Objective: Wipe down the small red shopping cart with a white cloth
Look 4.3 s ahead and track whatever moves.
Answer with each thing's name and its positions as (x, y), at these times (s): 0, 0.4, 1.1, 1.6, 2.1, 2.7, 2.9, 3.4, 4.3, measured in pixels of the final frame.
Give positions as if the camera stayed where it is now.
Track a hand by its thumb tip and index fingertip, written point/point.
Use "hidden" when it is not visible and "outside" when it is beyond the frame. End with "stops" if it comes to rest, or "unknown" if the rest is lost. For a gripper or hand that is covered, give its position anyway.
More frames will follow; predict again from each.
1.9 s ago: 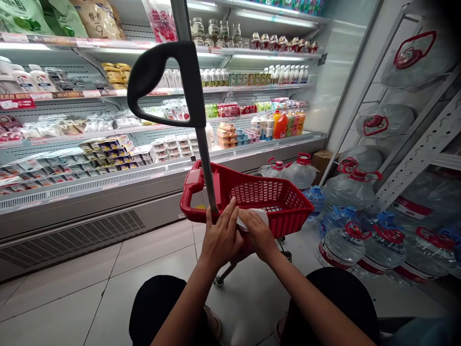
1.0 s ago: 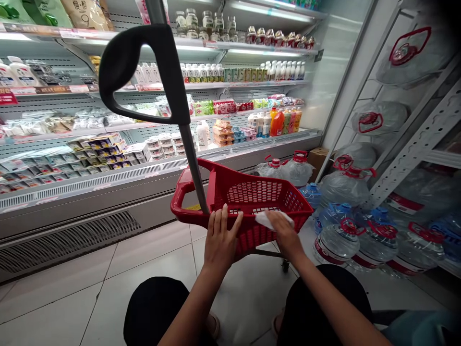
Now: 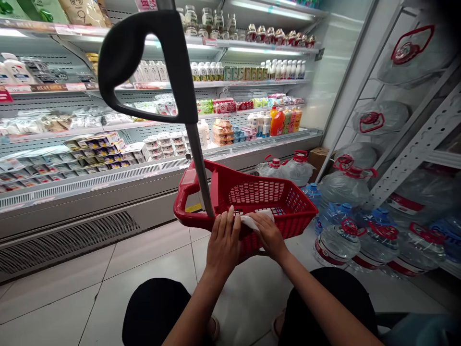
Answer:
white cloth: (256, 218) (287, 221) (256, 225) (283, 239) (241, 233) (290, 245) (270, 253) (267, 261) (248, 240)
left hand: (231, 238)/(238, 214) (216, 233)/(226, 208) (230, 236)/(236, 212) (226, 223)/(223, 204) (239, 222)/(233, 206) (234, 222)/(233, 207) (255, 239)/(251, 220) (255, 246)/(251, 224) (248, 251)/(237, 224)
right hand: (255, 230)/(245, 217) (285, 230)/(275, 220) (252, 234)/(240, 221) (286, 251)/(279, 234) (253, 246)/(242, 227) (287, 260)/(276, 243) (265, 275)/(252, 259) (270, 279)/(257, 262) (248, 263)/(234, 254)

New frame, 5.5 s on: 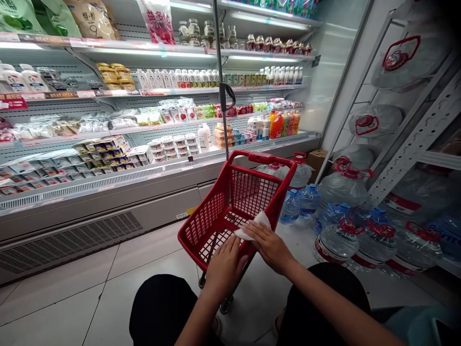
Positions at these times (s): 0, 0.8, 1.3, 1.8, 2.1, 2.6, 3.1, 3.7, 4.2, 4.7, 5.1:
small red shopping cart: (236, 210) (234, 212) (240, 211) (236, 211) (233, 209) (229, 211) (230, 209) (231, 203) (235, 201) (236, 197) (238, 197)
white cloth: (254, 225) (256, 215) (267, 211) (287, 193) (257, 217) (264, 201) (265, 194) (247, 232) (259, 208) (257, 232) (268, 222)
left hand: (244, 256)/(240, 236) (241, 243)/(240, 225) (245, 243)/(243, 223) (245, 242)/(242, 222) (245, 240)/(241, 222) (252, 238)/(242, 215) (235, 258)/(233, 231) (242, 248)/(239, 221) (233, 243)/(231, 216) (244, 242)/(245, 215) (250, 244)/(249, 219)
right hand: (254, 238)/(243, 225) (263, 227)/(251, 215) (272, 223)/(262, 209) (288, 208)/(280, 192) (265, 226)/(254, 214) (262, 213)/(254, 200) (263, 205)/(255, 193) (242, 254)/(231, 242) (258, 220)/(254, 208) (248, 248)/(241, 235) (263, 236)/(260, 224)

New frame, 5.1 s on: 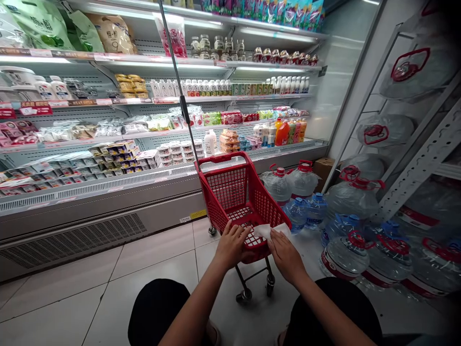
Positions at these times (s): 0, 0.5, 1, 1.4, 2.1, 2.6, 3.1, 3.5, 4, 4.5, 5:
small red shopping cart: (241, 204) (243, 208) (246, 212) (250, 216) (253, 217) (256, 212) (254, 214) (256, 211) (253, 214) (248, 213) (245, 212)
white cloth: (271, 231) (282, 240) (285, 237) (296, 231) (282, 226) (246, 216) (294, 223) (261, 222) (290, 226) (292, 230) (273, 229)
left hand: (252, 253)/(252, 226) (272, 255)/(269, 224) (269, 242)/(268, 219) (241, 223)/(236, 219) (237, 223)/(237, 216) (247, 229)/(246, 206) (248, 231)/(248, 214) (250, 230)/(250, 208) (247, 232)/(247, 219) (234, 227)/(236, 215) (244, 236)/(249, 216)
right hand: (266, 245)/(264, 232) (280, 255)/(278, 242) (273, 245)/(269, 231) (284, 238)/(282, 225) (274, 236)/(272, 221) (230, 235)/(227, 215) (284, 232)/(281, 215) (252, 236)/(246, 220) (277, 233)/(276, 221) (281, 237)/(279, 225) (266, 242)/(262, 229)

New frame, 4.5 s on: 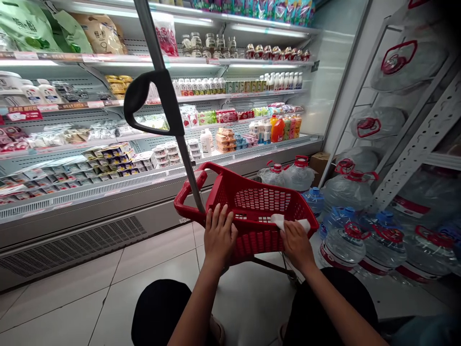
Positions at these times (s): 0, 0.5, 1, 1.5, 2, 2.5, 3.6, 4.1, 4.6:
small red shopping cart: (246, 210) (243, 209) (240, 205) (237, 206) (235, 209) (236, 211) (239, 209) (247, 214) (250, 216)
white cloth: (290, 224) (271, 224) (288, 232) (271, 247) (286, 231) (272, 246) (248, 242) (272, 217) (285, 211)
left hand: (233, 224)/(234, 212) (243, 233)/(247, 213) (260, 238)/(261, 218) (250, 236)/(248, 221) (245, 238)/(242, 221) (226, 239)/(229, 220) (242, 253)/(234, 230) (240, 249)/(232, 231) (230, 244)/(231, 231)
right hand: (279, 232)/(277, 220) (264, 237)/(260, 225) (278, 242)/(275, 228) (272, 267)/(264, 251) (282, 246)/(278, 231) (273, 259)/(264, 247) (242, 271)/(232, 259) (270, 233)/(262, 218) (286, 227)/(275, 213)

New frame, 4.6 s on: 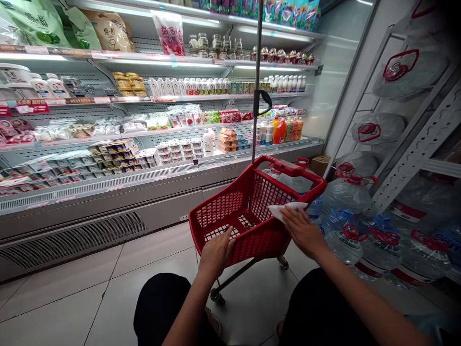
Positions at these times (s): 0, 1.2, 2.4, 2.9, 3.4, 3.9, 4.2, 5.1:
small red shopping cart: (252, 213) (248, 211) (246, 213) (246, 212) (242, 211) (242, 205) (241, 209) (242, 203)
white cloth: (286, 210) (272, 215) (279, 212) (290, 197) (255, 220) (249, 228) (260, 220) (265, 240)
left hand: (232, 240)/(232, 227) (241, 231)/(241, 225) (243, 233)/(242, 228) (243, 230)/(241, 222) (240, 245)/(240, 225) (246, 249)/(244, 232) (245, 261)/(240, 233) (251, 251)/(251, 227)
right hand: (286, 225)/(276, 212) (278, 226)/(266, 214) (283, 227)/(269, 209) (295, 207)/(284, 191) (261, 231)/(247, 218) (247, 240)/(240, 227) (260, 233)/(253, 221) (262, 251)/(254, 234)

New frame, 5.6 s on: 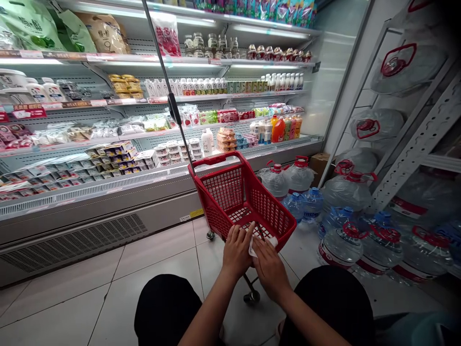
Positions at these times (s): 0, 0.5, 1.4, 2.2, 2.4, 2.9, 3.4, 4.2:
small red shopping cart: (242, 204) (239, 211) (245, 209) (247, 209) (249, 209) (250, 207) (252, 209) (248, 210)
white cloth: (262, 245) (288, 239) (277, 225) (249, 220) (236, 212) (245, 217) (272, 219) (291, 222)
left hand: (254, 249)/(254, 224) (245, 240)/(247, 222) (240, 228)/(243, 215) (242, 223)/(238, 211) (251, 228)/(240, 204) (258, 232)/(247, 205) (248, 231)/(241, 212) (234, 232)/(238, 211)
right hand: (258, 255)/(252, 237) (287, 250)/(280, 233) (274, 238)/(270, 220) (250, 231)/(245, 214) (229, 236)/(225, 217) (242, 234)/(236, 216) (274, 234)/(270, 218) (291, 235)/(284, 222)

